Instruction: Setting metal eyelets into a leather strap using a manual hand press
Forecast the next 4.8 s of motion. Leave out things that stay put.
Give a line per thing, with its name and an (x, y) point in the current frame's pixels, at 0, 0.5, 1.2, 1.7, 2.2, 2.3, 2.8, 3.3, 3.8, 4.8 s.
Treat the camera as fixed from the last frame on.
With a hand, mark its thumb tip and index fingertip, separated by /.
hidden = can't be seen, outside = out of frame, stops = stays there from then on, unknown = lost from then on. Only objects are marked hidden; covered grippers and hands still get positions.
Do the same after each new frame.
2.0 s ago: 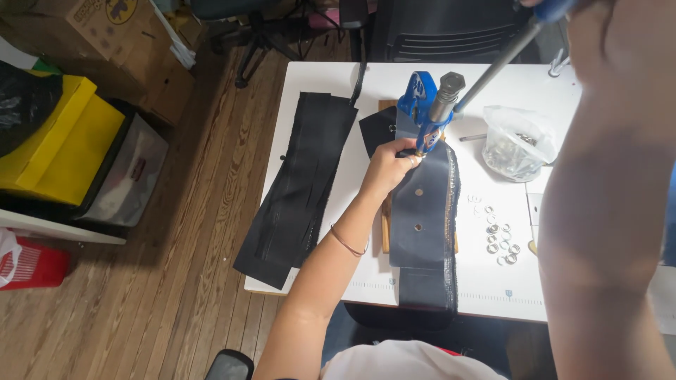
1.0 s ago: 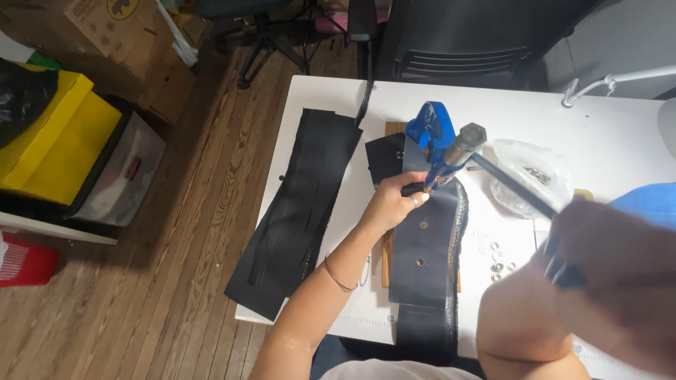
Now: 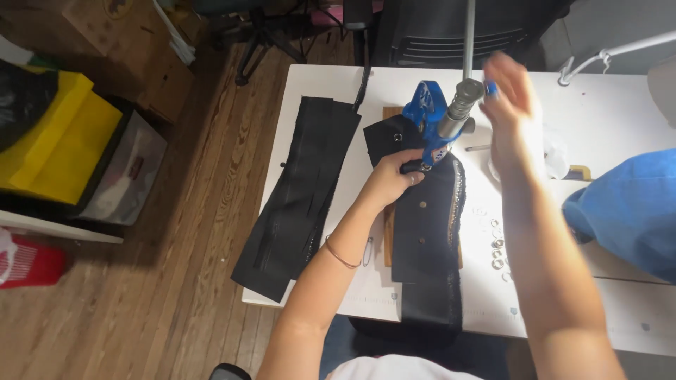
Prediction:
black leather strap with eyelets: (426, 224) (429, 208) (425, 254) (430, 259) (413, 247) (402, 229) (440, 188) (427, 196) (361, 207) (358, 210)
left hand: (425, 175)/(428, 157) (425, 151)/(426, 137) (409, 209)/(406, 170) (392, 182)/(403, 149) (374, 167)/(381, 138) (364, 153)/(369, 121) (389, 98)/(364, 75) (427, 176)/(424, 153) (345, 198)/(345, 180) (349, 202)/(351, 187)
right hand: (486, 87)/(499, 63) (445, 216)/(460, 184) (425, 272)/(439, 225) (436, 289)/(440, 259) (436, 288)/(440, 245) (432, 284)/(435, 243) (452, 195)/(464, 165) (440, 186)/(466, 151) (499, 266)/(498, 251) (503, 244)/(507, 240)

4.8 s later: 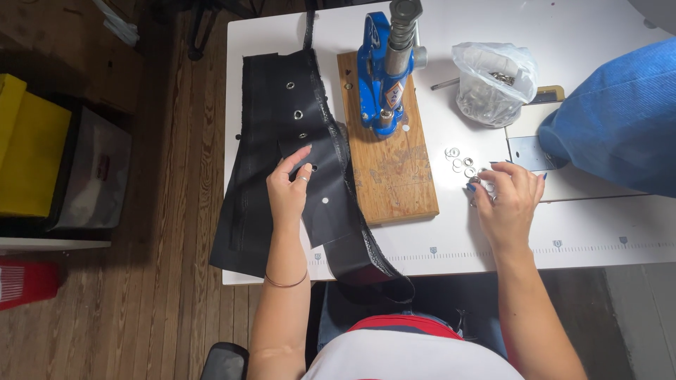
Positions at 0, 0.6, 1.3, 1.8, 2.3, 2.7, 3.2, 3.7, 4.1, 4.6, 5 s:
black leather strap with eyelets: (321, 174) (321, 174) (317, 175) (321, 173) (323, 174) (322, 175) (323, 175) (322, 175) (325, 176) (324, 176) (379, 159)
silver metal eyelet: (474, 185) (470, 188) (384, 116) stops
thin silver washer ring: hidden hidden hidden (456, 167) (456, 167) (456, 167) (456, 167) (452, 204) (455, 228) (460, 266) (466, 253)
left hand: (311, 167)/(310, 150) (310, 166)/(309, 150) (308, 167)/(307, 151) (308, 166)/(307, 149) (313, 167)/(312, 149) (312, 167)/(311, 150) (312, 167)/(311, 150) (311, 167)/(311, 149) (313, 166)/(313, 149) (311, 165)/(312, 146) (365, 130)/(364, 91)
right hand: (477, 183)/(480, 178) (473, 185)/(477, 183) (386, 109)/(395, 110) (419, 209)/(412, 194) (441, 207)/(459, 177) (459, 201)/(457, 182) (467, 194)/(459, 181) (463, 225)/(451, 211) (450, 251)/(450, 230) (455, 279)/(456, 275) (472, 259)/(472, 258)

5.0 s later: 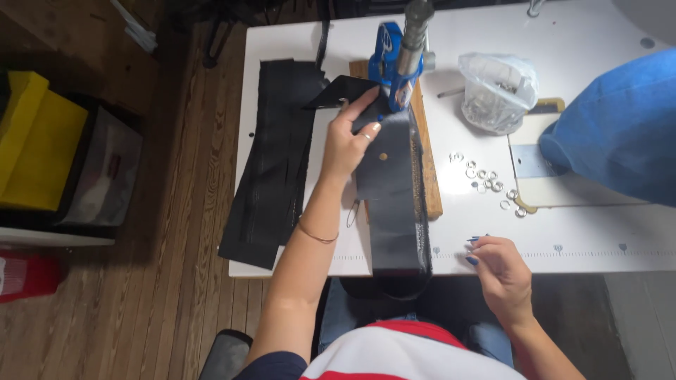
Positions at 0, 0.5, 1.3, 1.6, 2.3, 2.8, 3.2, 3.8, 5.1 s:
black leather strap with eyelets: (389, 153) (401, 147) (353, 136) (360, 141) (299, 175) stops
silver metal eyelet: (395, 116) (395, 116) (395, 116) (395, 116) (395, 116) (377, 126) (419, 167) (431, 169) (392, 116)
thin silver washer ring: (470, 248) (442, 143) (468, 193) (464, 193) (443, 201) (445, 201) hidden hidden hidden
left hand: (376, 126)/(377, 90) (401, 127)/(392, 90) (339, 112)/(330, 78) (346, 118)/(337, 83) (347, 121)/(344, 106) (378, 130)/(376, 124) (417, 170)/(415, 146) (421, 170)/(426, 154) (405, 115)/(394, 104)
right hand: (475, 254)/(475, 253) (441, 148)/(449, 142) (472, 198)/(473, 192) (468, 198)/(469, 192) (454, 206)/(446, 200) (466, 193)/(459, 183) (421, 174)/(421, 155) (428, 173)/(429, 160) (445, 165)/(436, 162)

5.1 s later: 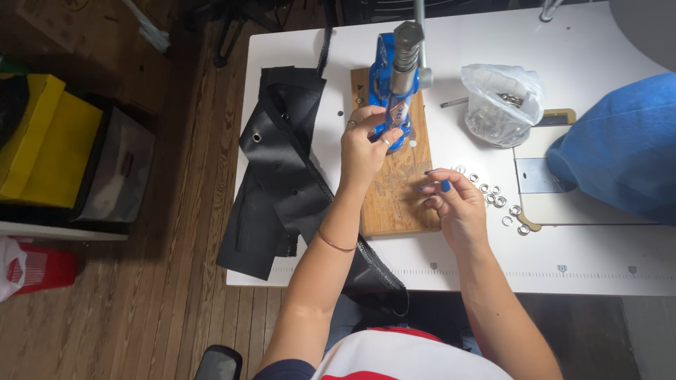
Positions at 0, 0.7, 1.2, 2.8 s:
black leather strap with eyelets: (296, 188) (298, 188) (311, 178) (396, 156)
left hand: (402, 130)/(391, 118) (275, 158)/(246, 143) (281, 151)/(258, 134) (386, 128)/(377, 93)
right hand: (443, 182)/(433, 178) (438, 182)/(432, 178) (436, 180)/(432, 178) (411, 143)/(420, 110)

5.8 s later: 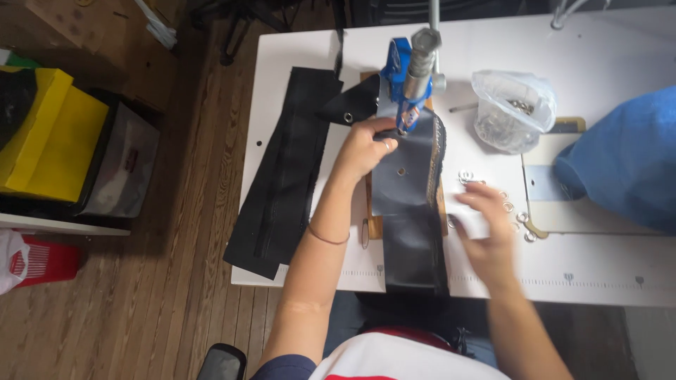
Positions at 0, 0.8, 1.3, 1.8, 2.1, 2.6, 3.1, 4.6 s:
metal press lever with blue grip: (435, 13) (435, 13) (435, 13) (435, 13) (435, 13) (435, 13) (435, 13) outside
thin silver washer ring: (451, 222) (449, 241) (476, 282) (411, 127) (399, 132) (400, 133) (400, 132) hidden
right hand: (459, 218)/(466, 194) (449, 244)/(451, 222) (475, 293)/(471, 291) (415, 130)/(418, 128) (400, 137)/(403, 129) (401, 140)/(404, 126) (409, 139)/(412, 125) outside

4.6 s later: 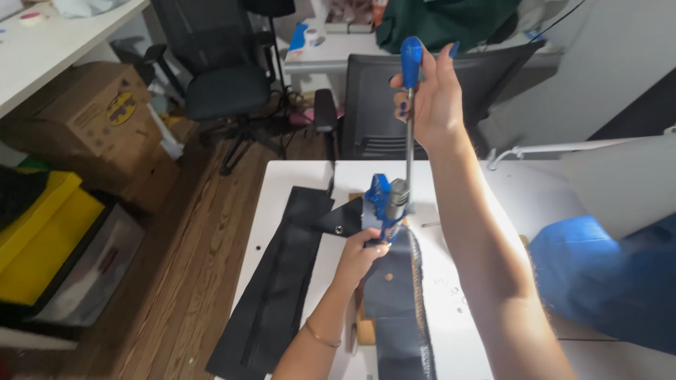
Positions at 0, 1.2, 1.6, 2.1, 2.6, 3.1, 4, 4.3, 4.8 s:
black leather strap with eyelets: (393, 272) (397, 274) (393, 273) (394, 273) (395, 273) (394, 274) (373, 296) (383, 314) (387, 293)
metal press lever with blue grip: (410, 116) (443, 225) (439, 226) (434, 246) (408, 145) (405, 152) stops
silver metal eyelet: hidden hidden hidden hidden hidden (387, 245) (361, 276) (379, 305) (390, 301)
thin silver washer ring: hidden hidden hidden hidden hidden (387, 245) (361, 276) (379, 305) (390, 301)
left hand: (386, 247)/(385, 245) (389, 252)/(393, 242) (386, 253)/(391, 241) (387, 252)/(391, 244) (386, 249)/(388, 238) (385, 255)/(387, 231) (359, 292)/(355, 254) (376, 320)/(373, 276) (399, 313)/(373, 269)
right hand: (451, 50)/(405, 41) (489, 204)/(488, 226) (505, 263)/(494, 259) (507, 359)/(500, 340) (428, 132)/(412, 118) (409, 268)/(420, 247) (386, 319)/(392, 279) (386, 316)/(389, 296) (365, 362)/(396, 305)

